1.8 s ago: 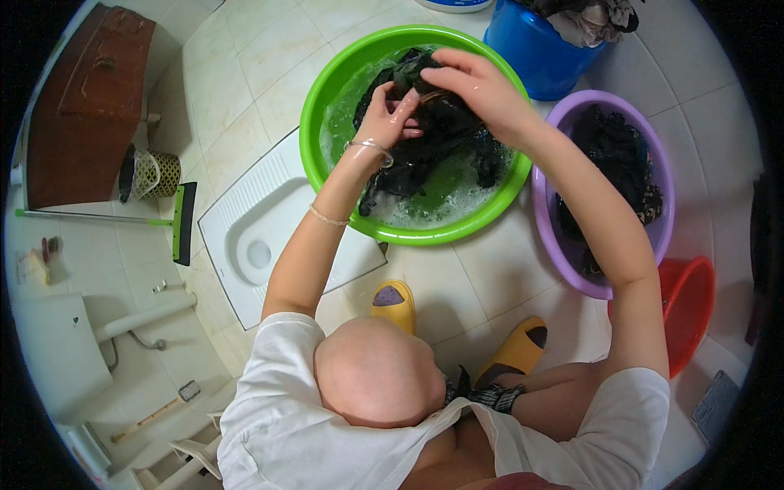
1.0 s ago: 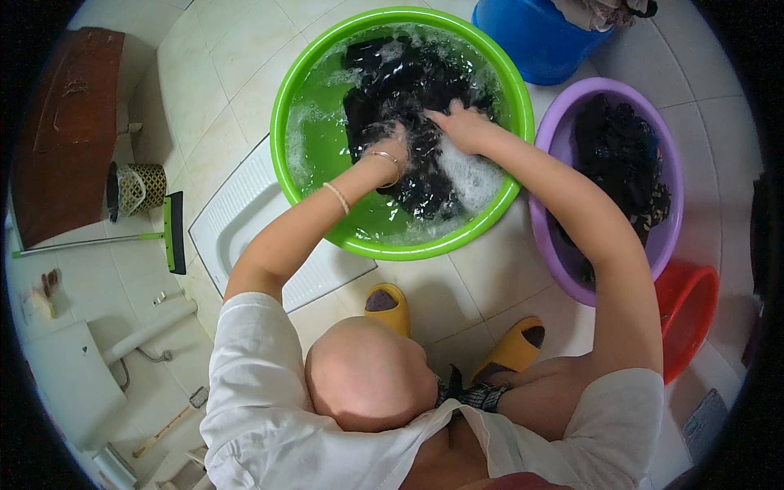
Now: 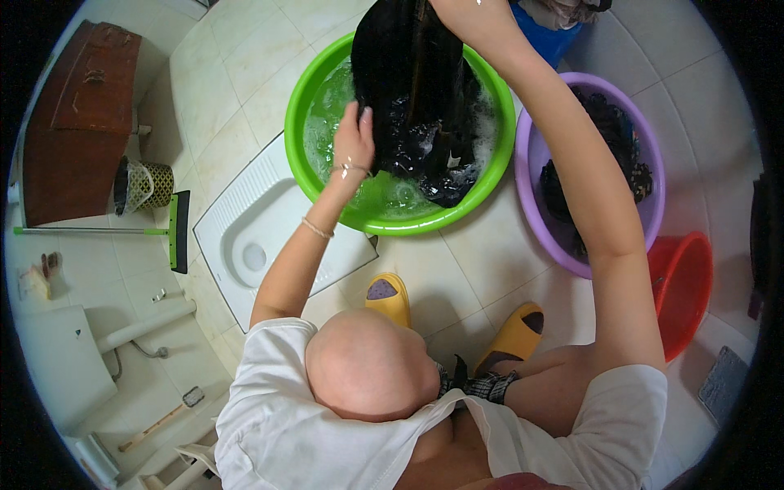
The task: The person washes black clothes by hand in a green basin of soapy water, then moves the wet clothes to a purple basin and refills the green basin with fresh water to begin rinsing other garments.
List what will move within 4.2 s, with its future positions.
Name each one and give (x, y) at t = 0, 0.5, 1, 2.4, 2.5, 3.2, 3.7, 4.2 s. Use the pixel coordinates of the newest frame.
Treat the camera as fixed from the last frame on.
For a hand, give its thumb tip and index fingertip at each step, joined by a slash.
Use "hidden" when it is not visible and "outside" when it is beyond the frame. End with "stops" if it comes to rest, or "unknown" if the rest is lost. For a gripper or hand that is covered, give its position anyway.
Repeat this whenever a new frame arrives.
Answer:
wet black garment: (414, 98) (403, 102) (406, 104) (398, 135) (393, 135) (403, 119) stops
left hand: (370, 114)/(359, 105) (397, 155)/(382, 142) (387, 134)/(387, 126) (333, 221)/(351, 203) (319, 205)/(332, 185) (383, 154)/(398, 136) (384, 151)/(389, 141) (298, 128)/(305, 112)
right hand: outside (455, 125)/(452, 120) (453, 205)/(464, 189) (438, 80)/(444, 83) (444, 83)/(451, 80) (425, 131)/(433, 98) (424, 137)/(423, 121) (481, 88)/(477, 71)

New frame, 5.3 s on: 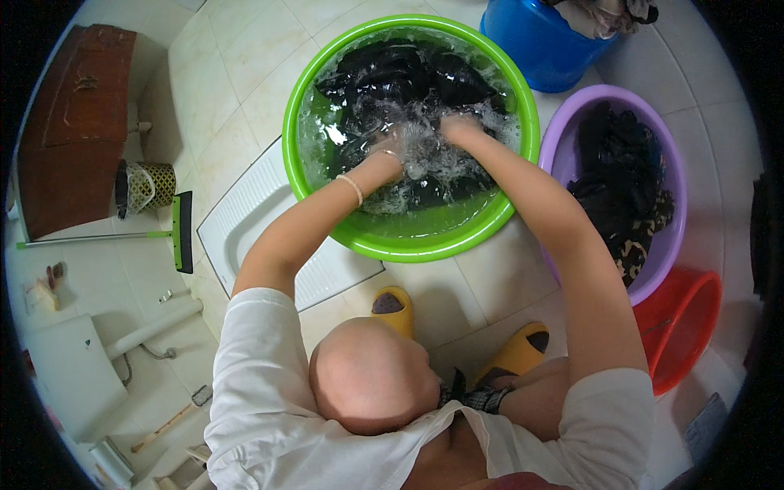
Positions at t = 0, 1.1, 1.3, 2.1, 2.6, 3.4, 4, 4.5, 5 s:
wet black garment: (410, 110) (422, 120) (411, 126) (414, 109) (420, 122) (416, 111) (421, 122) (432, 139) (329, 25)
left hand: (406, 161)/(409, 134) (293, 127)/(314, 109) (306, 131)/(325, 108) (397, 148)/(405, 134) (363, 139)/(366, 112) (419, 145)/(417, 130) (411, 136)/(399, 99) (417, 59)/(408, 16) unknown
right hand: (453, 128)/(455, 121) (535, 74)/(536, 70) (504, 122)/(516, 68) (468, 153)/(462, 123) (503, 136)/(495, 114) (437, 135)/(433, 126) (480, 89)/(464, 74) (441, 9)/outside (467, 160)/(480, 73)

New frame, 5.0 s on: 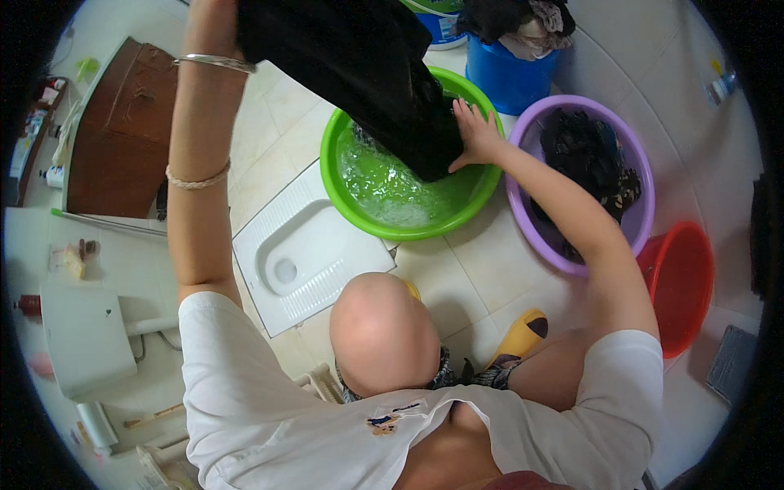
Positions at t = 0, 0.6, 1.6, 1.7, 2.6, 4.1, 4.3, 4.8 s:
wet black garment: (361, 67) (290, 120) (356, 89) (331, 92) (412, 135) (423, 182) (414, 170) (393, 128)
left hand: outside (177, 114)/(178, 103) (430, 104)/(369, 81) (402, 87)/(359, 80) (367, 149)/(374, 133) (395, 187)/(399, 149) (376, 163)/(377, 138) (324, 138)/(344, 124)
right hand: (456, 167)/(459, 102) (397, 73)/(391, 61) (172, 68)/(169, 66) (164, 70)/(160, 62) (469, 109)/(438, 96) (416, 132)/(402, 157) (425, 121)/(401, 141) (468, 114)/(419, 115)

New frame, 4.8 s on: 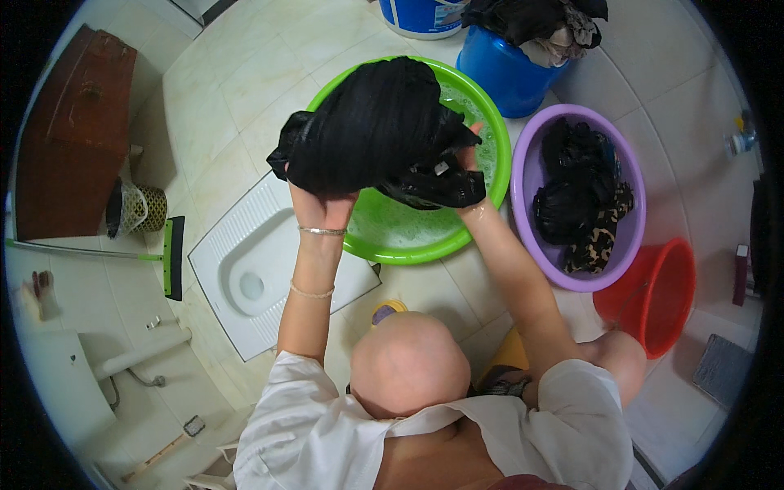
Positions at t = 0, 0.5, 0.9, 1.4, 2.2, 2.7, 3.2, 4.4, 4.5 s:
wet black garment: (374, 129) (390, 182) (404, 210) (409, 215) (621, 196) (586, 188) stops
green plastic basin: (404, 162) (404, 162) (404, 162) (404, 162) (404, 162) (392, 172) (397, 188) (401, 220) (396, 221)
left hand: (300, 148)/(325, 130) (357, 208)/(334, 170) (391, 250)/(398, 183) (392, 238)/(395, 185) (499, 195)/(501, 182) (304, 142)/(286, 142) (303, 154)/(292, 163) (309, 193)/(293, 192) (306, 192)/(293, 195)
right hand: (478, 123)/(416, 119) (428, 110)/(398, 120) (404, 145)/(388, 175) (401, 161)/(385, 181) (645, 154)/(635, 164) (529, 117)/(526, 106) (482, 119)/(486, 113) (482, 144)/(494, 142) (481, 146)/(494, 146)

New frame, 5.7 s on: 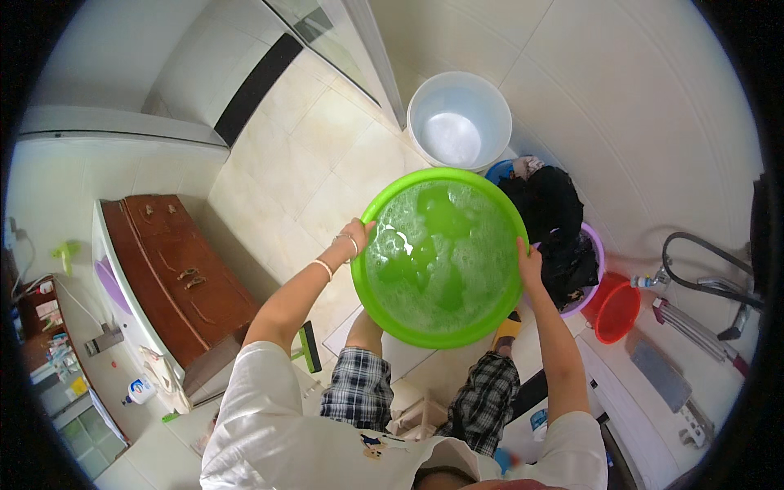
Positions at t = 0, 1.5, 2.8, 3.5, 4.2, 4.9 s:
green plastic basin: (440, 257) (446, 203) (451, 198) (457, 195) (464, 193) (441, 307)
left hand: (373, 223)/(358, 230) (380, 135)/(364, 145) (377, 138)/(368, 152) (370, 150)/(360, 162) (376, 161)/(369, 171) (319, 289)/(322, 286)
right hand: (519, 241)/(518, 251) (535, 178)/(536, 195) (537, 167)/(533, 173) (546, 143)/(550, 154) (563, 137)/(569, 144) (540, 270)/(543, 251)

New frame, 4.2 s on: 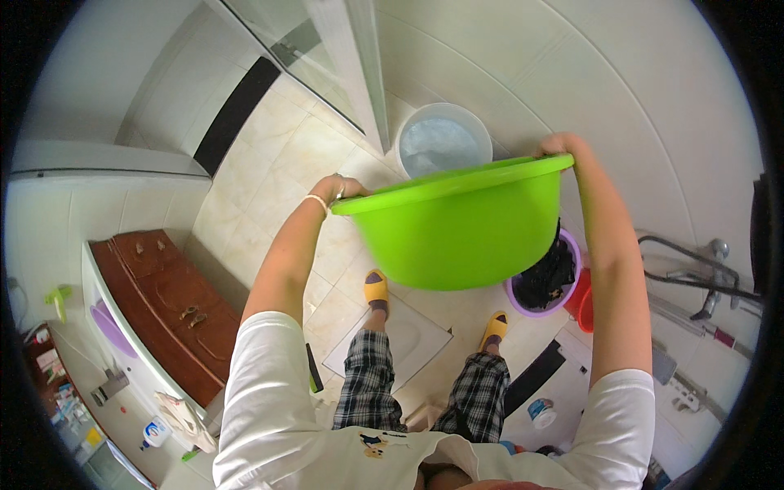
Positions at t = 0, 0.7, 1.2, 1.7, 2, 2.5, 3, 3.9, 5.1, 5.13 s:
green plastic basin: (456, 220) (443, 321) (512, 338) (545, 331) (555, 319) (571, 309) (573, 321) (565, 299) stops
small metal tap with blue nozzle: (629, 271) (629, 271) (629, 271) (626, 251) stops
left hand: (372, 196)/(365, 205) (338, 322)/(339, 317) (455, 376)/(453, 377) (511, 362)/(503, 366) (524, 354)/(519, 362) (541, 347)/(539, 352) (548, 349)/(545, 353) (533, 338)/(528, 339) (517, 332)/(512, 333) (519, 329)/(513, 330)
right hand: (540, 161)/(545, 167) (526, 279)/(527, 262) (623, 310)/(622, 311) (620, 260)/(626, 255) (621, 268)/(625, 258) (622, 271)/(623, 263) (596, 256)/(588, 255) (596, 298)/(592, 293) (605, 291)/(602, 286) (606, 289)/(603, 284)

